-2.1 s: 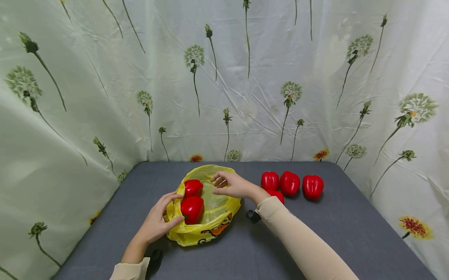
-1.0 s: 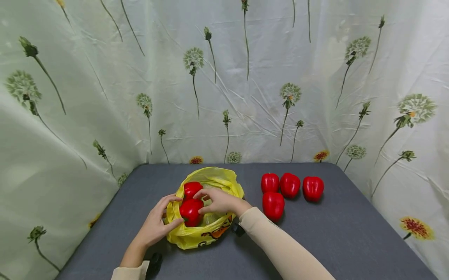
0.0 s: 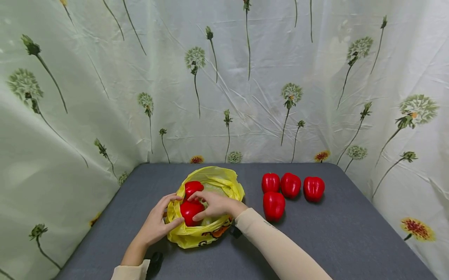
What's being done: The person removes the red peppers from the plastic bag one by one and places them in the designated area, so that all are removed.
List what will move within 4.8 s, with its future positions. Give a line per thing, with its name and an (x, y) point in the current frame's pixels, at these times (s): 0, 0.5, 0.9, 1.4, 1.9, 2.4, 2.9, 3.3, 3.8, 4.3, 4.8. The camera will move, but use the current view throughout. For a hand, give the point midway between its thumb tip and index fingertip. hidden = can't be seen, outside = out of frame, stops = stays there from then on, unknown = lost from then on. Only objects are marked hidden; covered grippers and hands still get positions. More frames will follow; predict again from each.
red bell pepper: (192, 213) (192, 213) (193, 211) (199, 208) (211, 202) (215, 201) (215, 202) (214, 203) (215, 204) (215, 204) (217, 195)
right hand: (188, 212) (187, 212) (189, 210) (195, 207) (209, 200) (212, 196) (213, 199) (210, 199) (207, 201) (210, 199) (214, 189)

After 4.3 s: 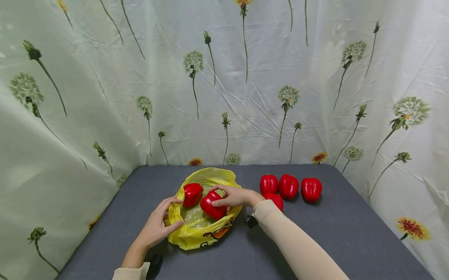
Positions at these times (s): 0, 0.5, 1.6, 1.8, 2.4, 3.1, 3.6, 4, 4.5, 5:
red bell pepper: (214, 205) (215, 197) (249, 184) (256, 183) (271, 183) (286, 187) (294, 192) (298, 200) (298, 205) (297, 206)
right hand: (209, 200) (213, 191) (250, 177) (256, 176) (273, 176) (290, 180) (299, 187) (302, 193) (300, 198) (298, 199)

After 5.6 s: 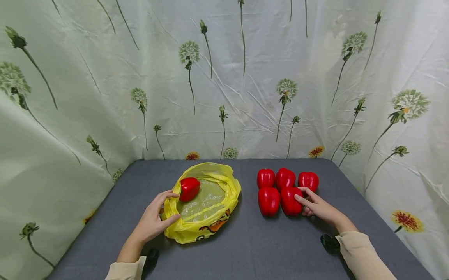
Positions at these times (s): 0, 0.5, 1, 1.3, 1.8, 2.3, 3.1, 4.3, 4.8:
right hand: (295, 195) (296, 196) (297, 196) (298, 196) (297, 196) (298, 183) (252, 169) (199, 182) (190, 187)

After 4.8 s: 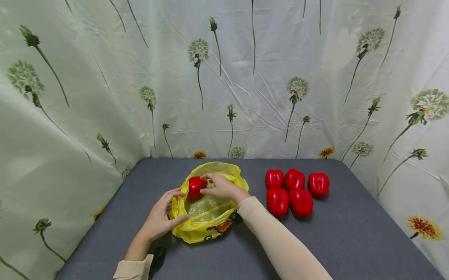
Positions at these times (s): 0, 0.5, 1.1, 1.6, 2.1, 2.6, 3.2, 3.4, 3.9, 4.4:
red bell pepper: (196, 188) (196, 188) (195, 192) (195, 194) (196, 197) (195, 200) (196, 201) (198, 199) (205, 190) (218, 183)
right hand: (197, 186) (195, 188) (196, 187) (196, 191) (194, 190) (192, 194) (193, 197) (195, 194) (201, 185) (218, 176)

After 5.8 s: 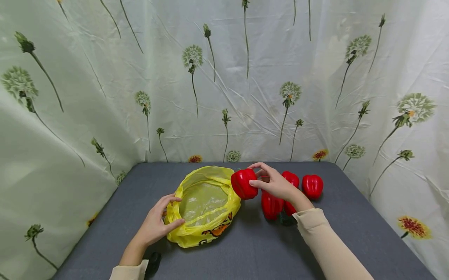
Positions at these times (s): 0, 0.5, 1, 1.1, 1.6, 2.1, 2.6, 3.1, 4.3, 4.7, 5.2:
red bell pepper: (244, 184) (257, 182) (274, 182) (277, 182) (293, 185) (304, 189) (311, 192) (315, 195) (320, 199) (322, 201) (322, 203)
right hand: (247, 177) (261, 176) (281, 176) (284, 176) (300, 179) (309, 183) (317, 186) (322, 189) (329, 195) (331, 196) (329, 198)

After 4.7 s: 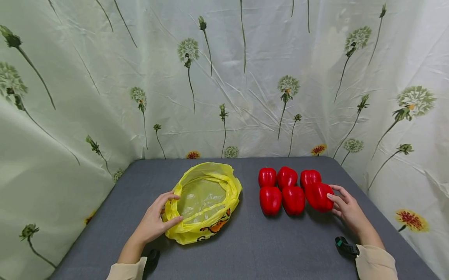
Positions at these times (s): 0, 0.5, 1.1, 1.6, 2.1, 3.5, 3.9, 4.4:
right hand: (329, 192) (328, 194) (323, 196) stops

